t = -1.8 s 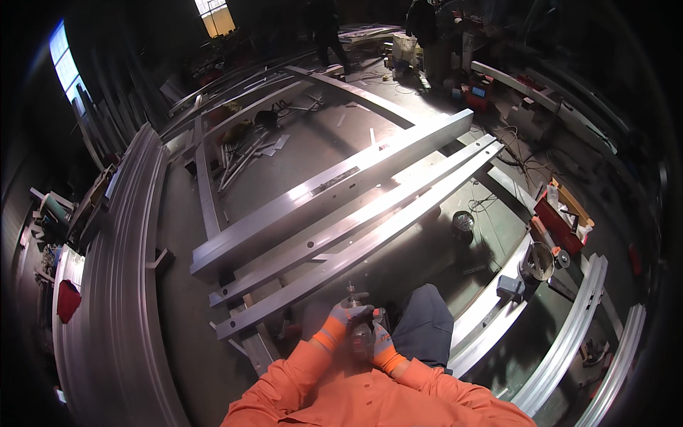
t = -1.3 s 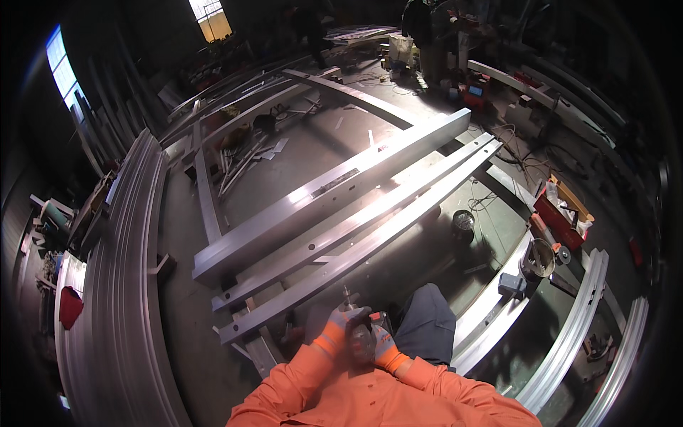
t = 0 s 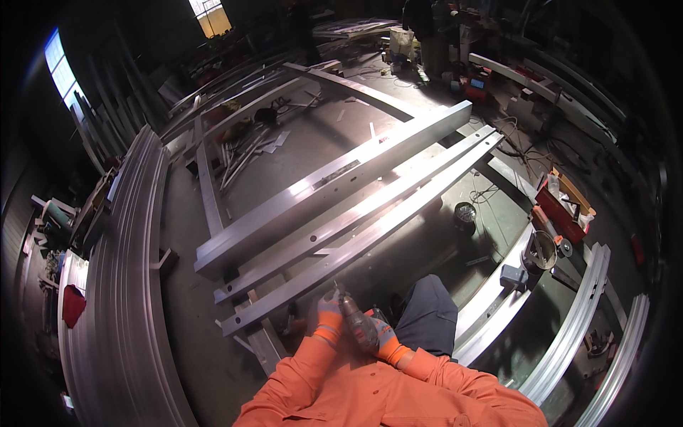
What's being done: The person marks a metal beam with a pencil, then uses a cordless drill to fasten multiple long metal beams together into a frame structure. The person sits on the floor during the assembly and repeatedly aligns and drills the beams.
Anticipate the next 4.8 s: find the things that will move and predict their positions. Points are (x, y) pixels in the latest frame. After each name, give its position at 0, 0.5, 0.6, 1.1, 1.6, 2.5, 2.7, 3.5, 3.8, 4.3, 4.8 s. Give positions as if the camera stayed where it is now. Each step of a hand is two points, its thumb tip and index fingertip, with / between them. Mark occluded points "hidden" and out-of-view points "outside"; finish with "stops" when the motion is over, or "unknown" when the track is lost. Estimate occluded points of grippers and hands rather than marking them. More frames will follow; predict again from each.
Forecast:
dark cordless drill: (362, 329) (361, 329) (361, 327) (363, 331) (363, 330) (377, 309) (395, 300) (403, 296) stops
left hand: (337, 288)/(343, 293) (341, 296)/(344, 296) (341, 295)/(344, 295) (362, 313)/(362, 304) (359, 311)/(360, 303) (337, 321)/(320, 305) (336, 333)/(321, 314) unknown
right hand: (354, 336)/(355, 327) (354, 337)/(353, 328) (354, 338)/(353, 328) (355, 336)/(356, 330) (355, 336)/(355, 329) (380, 312)/(374, 309) (379, 312)/(378, 311) (381, 307)/(384, 308) stops

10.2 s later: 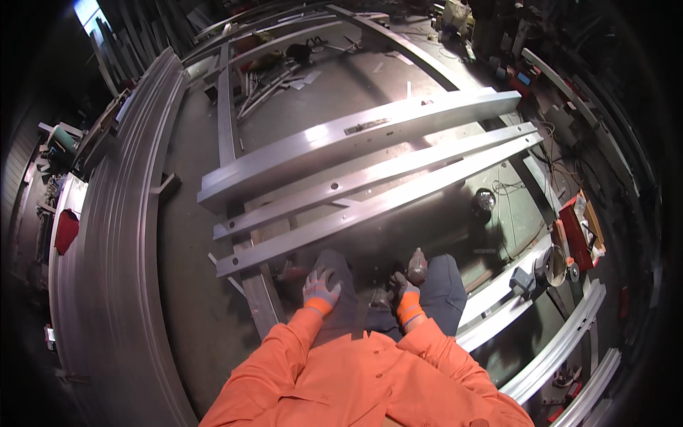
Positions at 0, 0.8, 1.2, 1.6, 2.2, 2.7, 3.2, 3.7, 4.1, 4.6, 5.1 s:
dark cordless drill: (416, 270) (390, 253) (406, 239) (421, 253) (415, 287) (438, 242) (419, 201) (416, 197) (417, 196) (413, 189) (399, 182)
left hand: (337, 286)/(329, 270) (303, 256)/(282, 227) (299, 259)/(288, 231) (301, 251)/(287, 226) (374, 261)/(385, 253) (329, 246)/(316, 216) (312, 252)/(309, 226) stops
right hand: (393, 272)/(387, 273) (376, 267)/(378, 260) (387, 256)/(386, 242) (400, 269)/(403, 256) (397, 304)/(397, 294) (416, 259)/(417, 255) (409, 216)/(409, 213) (409, 212)/(409, 216) (409, 210)/(410, 216) (410, 206)/(410, 202) (404, 191)/(392, 186)

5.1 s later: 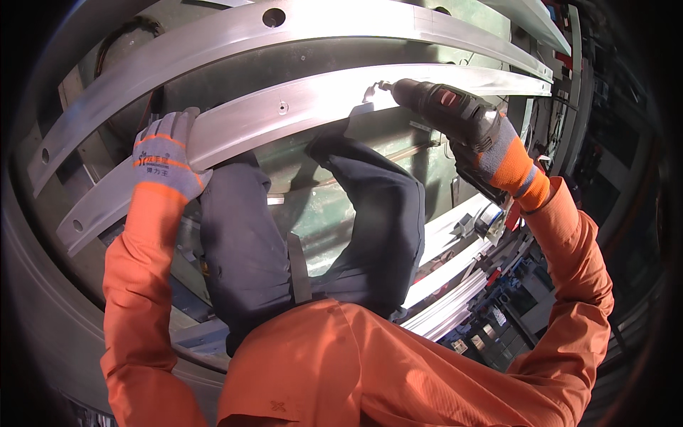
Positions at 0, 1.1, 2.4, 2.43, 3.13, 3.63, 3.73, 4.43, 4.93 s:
dark cordless drill: (454, 112) (456, 112) (456, 110) (456, 110) (456, 106) (447, 106) (447, 105) (432, 78) (434, 79)
right hand: (453, 137)/(434, 105) (463, 134)/(436, 109) (460, 135)/(450, 112) (463, 136)/(449, 110) (467, 133)/(452, 106) (460, 122)/(444, 101) (461, 123)/(445, 101) (442, 99)/(443, 93) (434, 107)/(439, 99)

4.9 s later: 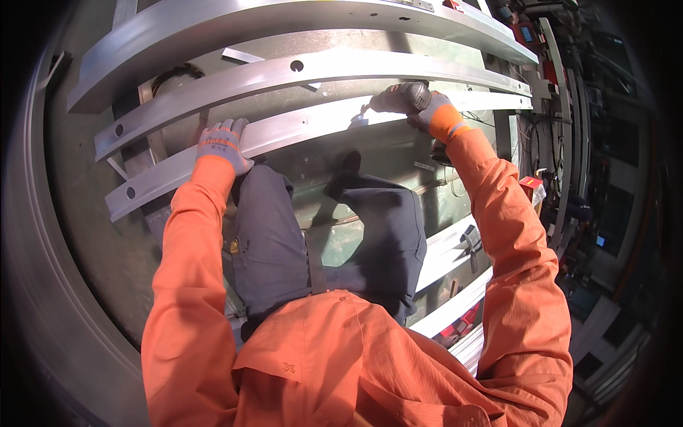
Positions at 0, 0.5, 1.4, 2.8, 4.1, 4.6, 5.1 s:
dark cordless drill: (407, 99) (403, 103) (383, 95) (389, 105) (390, 103) (383, 96) (388, 94)
right hand: (410, 118)/(414, 114) (407, 121)/(408, 117) (394, 123)/(394, 122) (397, 121)/(400, 116) (397, 124)/(403, 121) (387, 117)/(389, 112) (392, 117)/(392, 114)

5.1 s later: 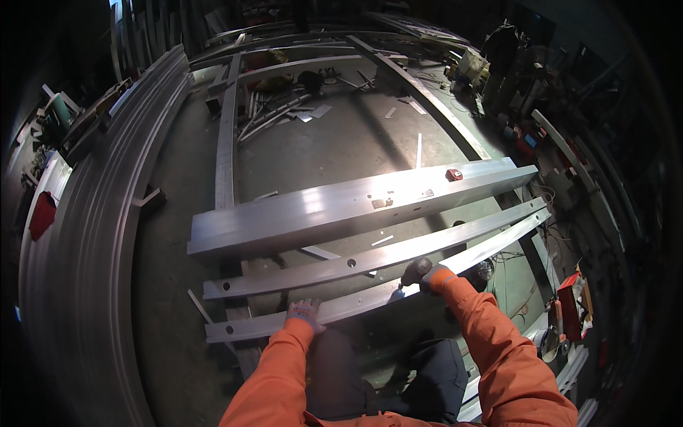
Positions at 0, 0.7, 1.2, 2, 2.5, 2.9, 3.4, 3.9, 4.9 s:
dark cordless drill: (418, 271) (418, 272) (456, 327) (434, 380) (435, 385) (446, 389) (442, 373) (437, 374) (449, 389)
left hand: (323, 327)/(317, 302) (324, 327)/(317, 302) (334, 321)/(323, 291) (405, 360)/(404, 346) (397, 363)/(396, 353) (372, 335)/(367, 317) (415, 359)/(420, 344) (406, 360)/(410, 349) (364, 335)/(351, 324)
right hand: (424, 287)/(425, 285) (423, 289)/(425, 285) (448, 337)/(446, 324) (423, 399)/(425, 383) (421, 404)/(429, 387) (426, 405)/(430, 392) (431, 394)/(434, 382) (425, 397)/(432, 380) (430, 407)/(435, 394)

